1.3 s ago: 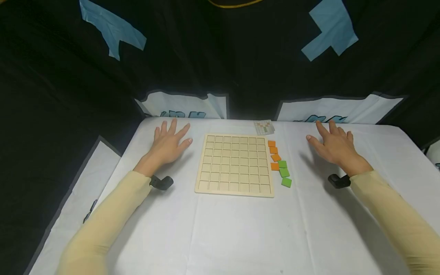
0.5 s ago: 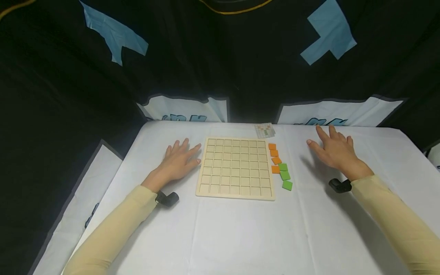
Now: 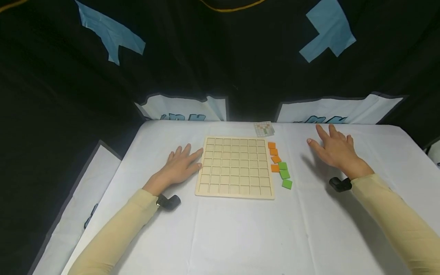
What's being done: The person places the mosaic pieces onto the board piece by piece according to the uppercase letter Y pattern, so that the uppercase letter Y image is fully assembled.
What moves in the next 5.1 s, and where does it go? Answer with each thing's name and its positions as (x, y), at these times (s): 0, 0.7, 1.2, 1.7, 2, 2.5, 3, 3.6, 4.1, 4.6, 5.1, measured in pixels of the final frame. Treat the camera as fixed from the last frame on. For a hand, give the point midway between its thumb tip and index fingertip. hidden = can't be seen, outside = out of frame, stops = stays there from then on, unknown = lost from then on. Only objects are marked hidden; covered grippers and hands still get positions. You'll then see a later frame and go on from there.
green square mosaic tile: (285, 174) (285, 174) (285, 174) (285, 174) (285, 174) (285, 174) (284, 173) (284, 173) (284, 173) (284, 170) (275, 167)

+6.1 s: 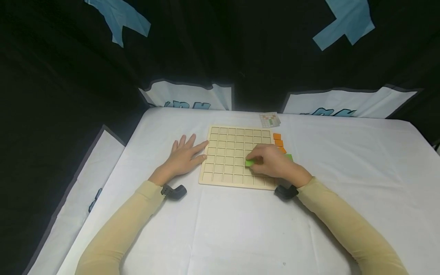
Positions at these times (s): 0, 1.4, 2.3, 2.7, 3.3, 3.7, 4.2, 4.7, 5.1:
green square mosaic tile: (249, 163) (239, 169) stops
right hand: (244, 163) (233, 168) (233, 169) (233, 169) (233, 169) (232, 169) (235, 166) (271, 163) (284, 171)

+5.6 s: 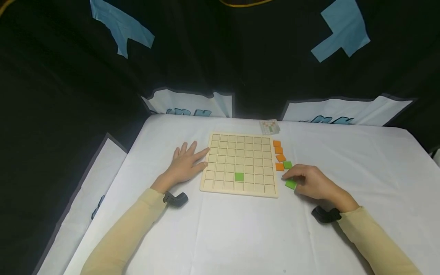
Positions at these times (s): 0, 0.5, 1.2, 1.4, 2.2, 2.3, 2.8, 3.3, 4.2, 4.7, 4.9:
green square mosaic tile: (291, 184) (289, 187) (289, 185) (288, 183) (277, 173) (274, 171) (263, 167) (249, 164) (241, 166) stops
right hand: (284, 182) (283, 186) (284, 185) (284, 183) (273, 173) (271, 172) (260, 167) (246, 165) (238, 166) stops

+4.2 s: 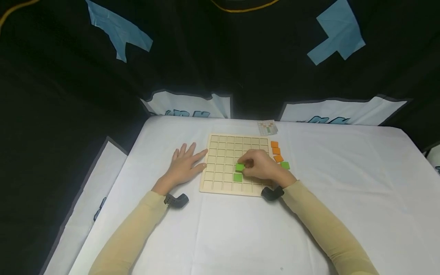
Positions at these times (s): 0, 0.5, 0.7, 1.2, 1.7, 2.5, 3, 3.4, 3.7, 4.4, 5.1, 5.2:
right hand: (236, 166) (236, 168) (235, 168) (235, 167) (235, 166) (235, 166) (235, 166) (235, 166) (235, 165) (249, 160) (284, 154) (284, 155)

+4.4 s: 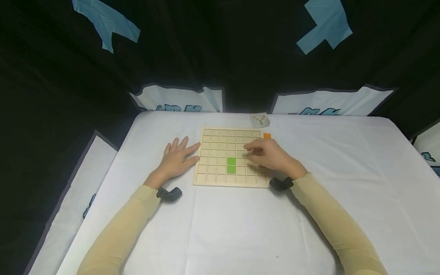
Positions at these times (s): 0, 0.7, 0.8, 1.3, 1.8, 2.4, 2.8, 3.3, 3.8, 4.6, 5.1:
green square mosaic tile: (278, 156) (278, 156) (278, 156) (278, 156) (278, 156) (278, 156) (279, 157) (279, 154) (264, 148) (237, 146) (233, 151)
right hand: (242, 153) (276, 146) (277, 147) (275, 153) (273, 156) (273, 156) (273, 156) (274, 154) (260, 148) (234, 145) (228, 150)

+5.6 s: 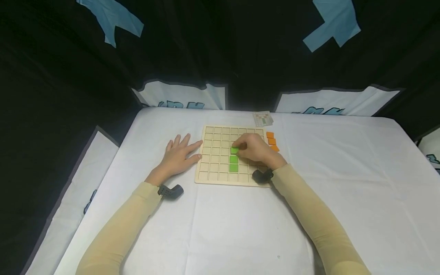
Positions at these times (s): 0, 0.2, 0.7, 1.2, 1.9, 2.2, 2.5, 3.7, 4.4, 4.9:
right hand: (230, 149) (229, 149) (229, 150) (230, 150) (229, 151) (238, 147) (256, 144) (267, 154) (267, 157) (267, 157)

